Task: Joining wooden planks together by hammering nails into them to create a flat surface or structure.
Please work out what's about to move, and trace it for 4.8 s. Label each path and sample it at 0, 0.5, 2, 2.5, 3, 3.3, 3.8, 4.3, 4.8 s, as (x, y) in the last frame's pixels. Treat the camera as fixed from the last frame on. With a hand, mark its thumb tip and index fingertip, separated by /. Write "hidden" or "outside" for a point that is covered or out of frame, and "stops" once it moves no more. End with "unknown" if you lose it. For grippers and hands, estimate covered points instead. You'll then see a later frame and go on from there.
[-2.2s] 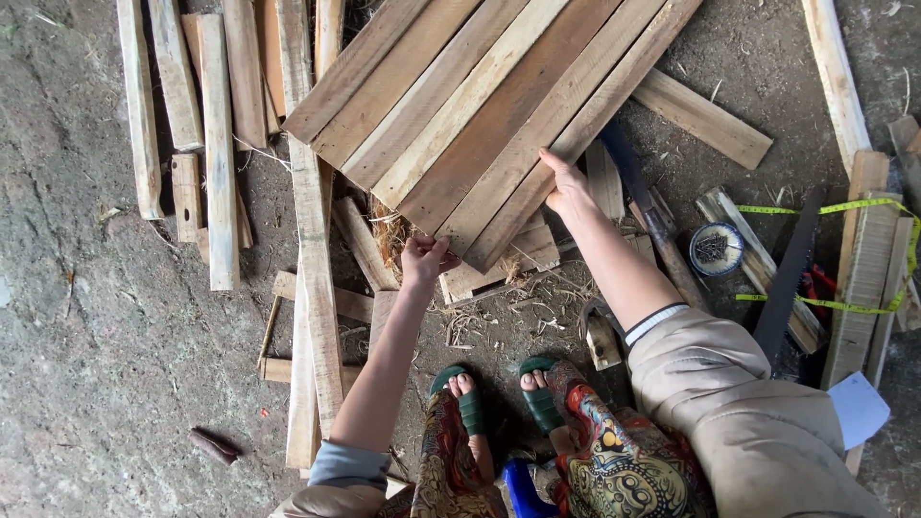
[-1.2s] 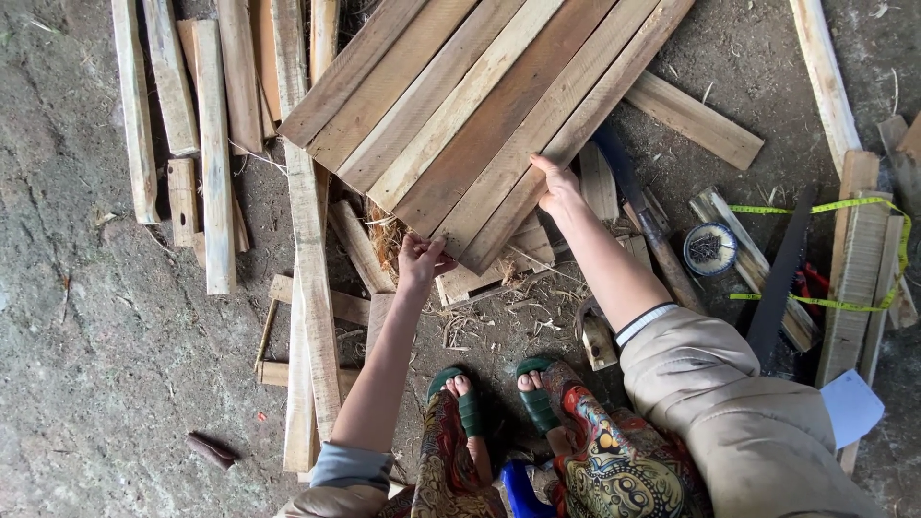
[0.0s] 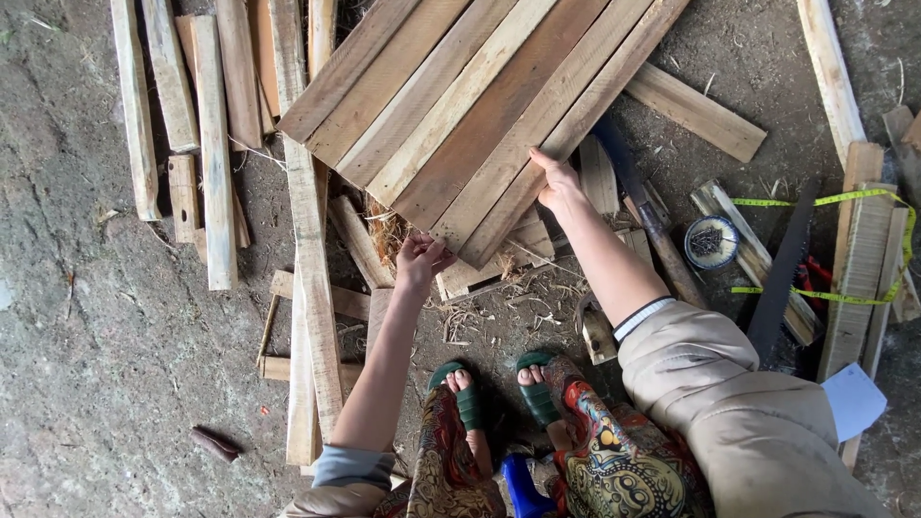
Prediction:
long narrow wooden plank: (577, 124) (574, 126) (554, 129) (554, 128) (554, 128) (555, 126) (553, 123) (568, 124) (566, 126)
left hand: (439, 238)/(429, 238) (442, 237)/(427, 234) (443, 238)/(433, 236) (443, 238)/(433, 240) (445, 234)/(446, 243) (442, 236)/(441, 244) (448, 236)/(446, 243) (447, 227)/(441, 235) (437, 220)/(430, 236)
right hand: (532, 157)/(550, 163) (531, 153)/(557, 165) (455, 236)/(440, 209) (459, 232)/(444, 205) (496, 186)/(539, 163) (502, 193)/(550, 168) (456, 223)/(447, 196) (450, 232)/(448, 198) (450, 233)/(448, 194)

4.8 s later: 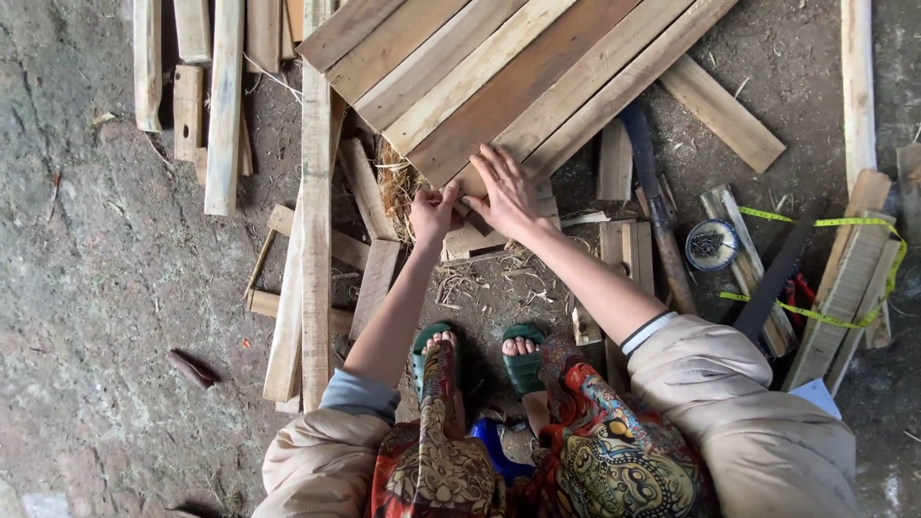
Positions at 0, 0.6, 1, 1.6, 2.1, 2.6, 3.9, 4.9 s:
right hand: (464, 199)/(470, 158) (505, 142)/(514, 111) (515, 141)/(522, 111) (513, 140)/(524, 108) (518, 139)/(527, 102) (519, 140)/(530, 103) (517, 139)/(530, 102) (460, 187)/(479, 136)

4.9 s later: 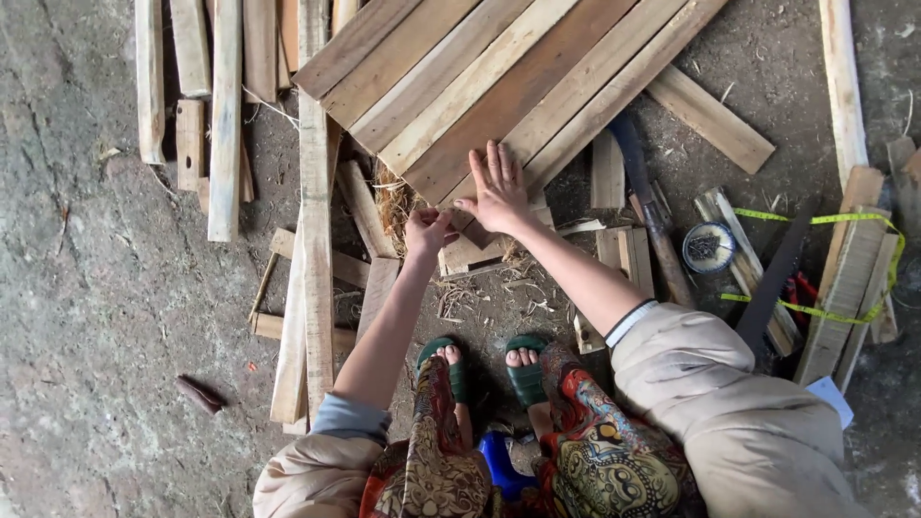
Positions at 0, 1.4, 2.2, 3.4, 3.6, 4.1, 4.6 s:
long narrow wooden plank: (600, 111) (613, 130) stops
left hand: (446, 207)/(434, 210) (407, 243)/(399, 240) (410, 309)/(410, 305) (415, 317)/(417, 311) stops
right hand: (455, 199)/(472, 150) (751, 277)/(754, 276) (709, 258)/(712, 259) (702, 248)/(708, 247) (697, 247)/(705, 246) (701, 243)/(704, 240) (706, 240)/(709, 237)

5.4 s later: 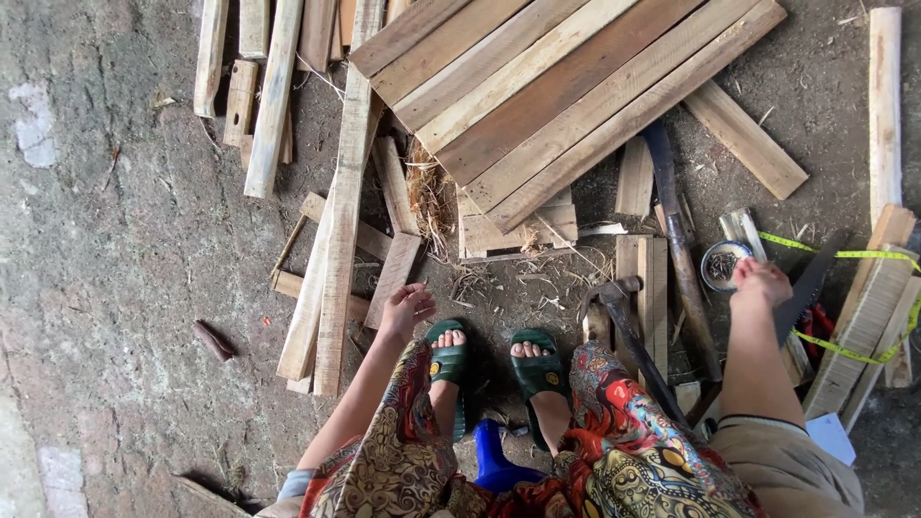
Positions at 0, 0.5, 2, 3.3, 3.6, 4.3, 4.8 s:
small metal nails: (738, 260) (506, 184) (488, 208) (481, 207) (475, 211) (489, 232) (492, 243)
left hand: (419, 291)/(422, 288) (448, 197)/(470, 193) (451, 179)/(502, 182) (435, 175)/(502, 183) (428, 175)/(503, 183) (444, 180)/(512, 213) (479, 210)/(508, 220)
right hand: (764, 261)/(763, 255) (510, 184)/(513, 174) (494, 209)/(496, 203) (506, 212)/(499, 205) (497, 215)/(490, 208) (498, 230)/(500, 228) (657, 206)/(658, 200)

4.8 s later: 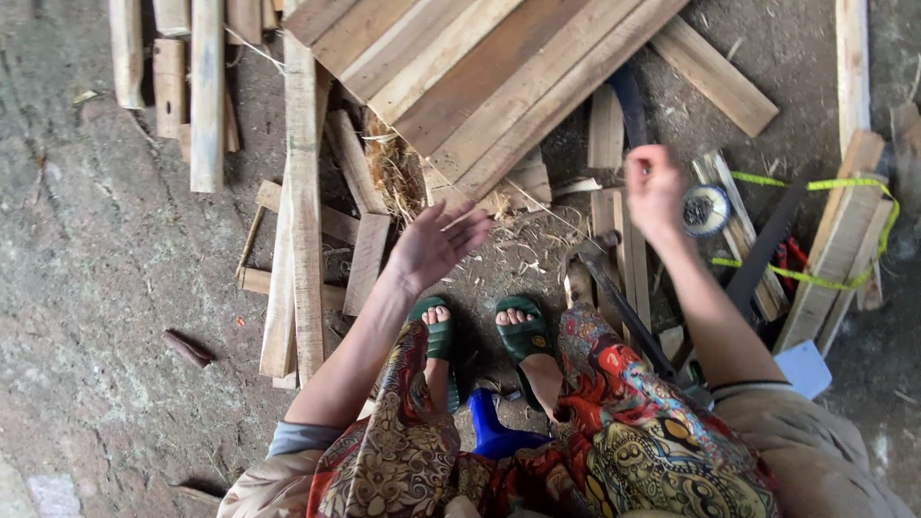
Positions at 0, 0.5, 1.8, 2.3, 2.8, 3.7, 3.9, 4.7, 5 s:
small metal nails: (460, 230) (437, 234) (427, 233) (423, 221) (439, 222) (427, 160) stops
left hand: (442, 197)/(474, 203) (428, 213)/(446, 208) (418, 218)/(432, 210) (431, 219)/(435, 211) (434, 221)/(434, 218) (435, 163)/(432, 162) stops
right hand: (627, 166)/(627, 159) (711, 205)/(710, 203) (568, 137)/(553, 119) (464, 201)/(450, 180) (446, 221)/(436, 205) (468, 245)/(463, 243) (471, 247)/(465, 244) (481, 252)/(473, 249) (486, 251)/(479, 249)

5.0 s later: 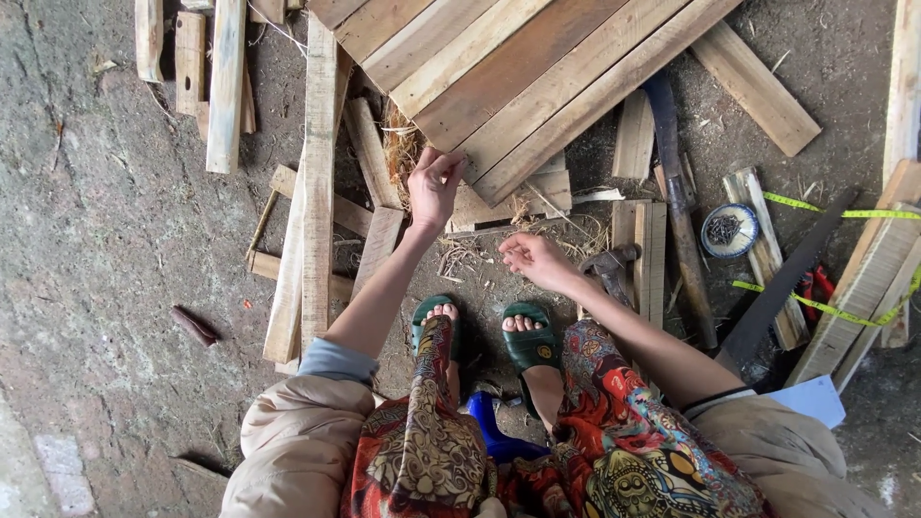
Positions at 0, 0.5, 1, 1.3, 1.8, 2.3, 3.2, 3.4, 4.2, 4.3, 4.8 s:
claw hammer with dark handle: (617, 285) (617, 285) (642, 306) (644, 310) (653, 322) (487, 215) (488, 220) (506, 220) (520, 221) (519, 222) (506, 226)
left hand: (464, 163)/(464, 157) (471, 161)/(470, 159) (469, 162)/(468, 161) (473, 162)/(470, 159) (469, 161)/(466, 157) (470, 165)/(467, 160) (471, 164)/(469, 160) (470, 163)/(468, 161) (465, 167)/(456, 153) (459, 167)/(445, 158) (459, 163)/(455, 170)
right hand: (511, 252)/(504, 249) (601, 254)/(601, 252) (612, 301)/(634, 290) (624, 299)/(641, 283) (620, 297)/(630, 259) (487, 191)/(491, 151) (488, 187)/(497, 150) (501, 184)/(513, 147) (504, 185)/(512, 148) (504, 185)/(512, 149) (490, 187)/(498, 148)

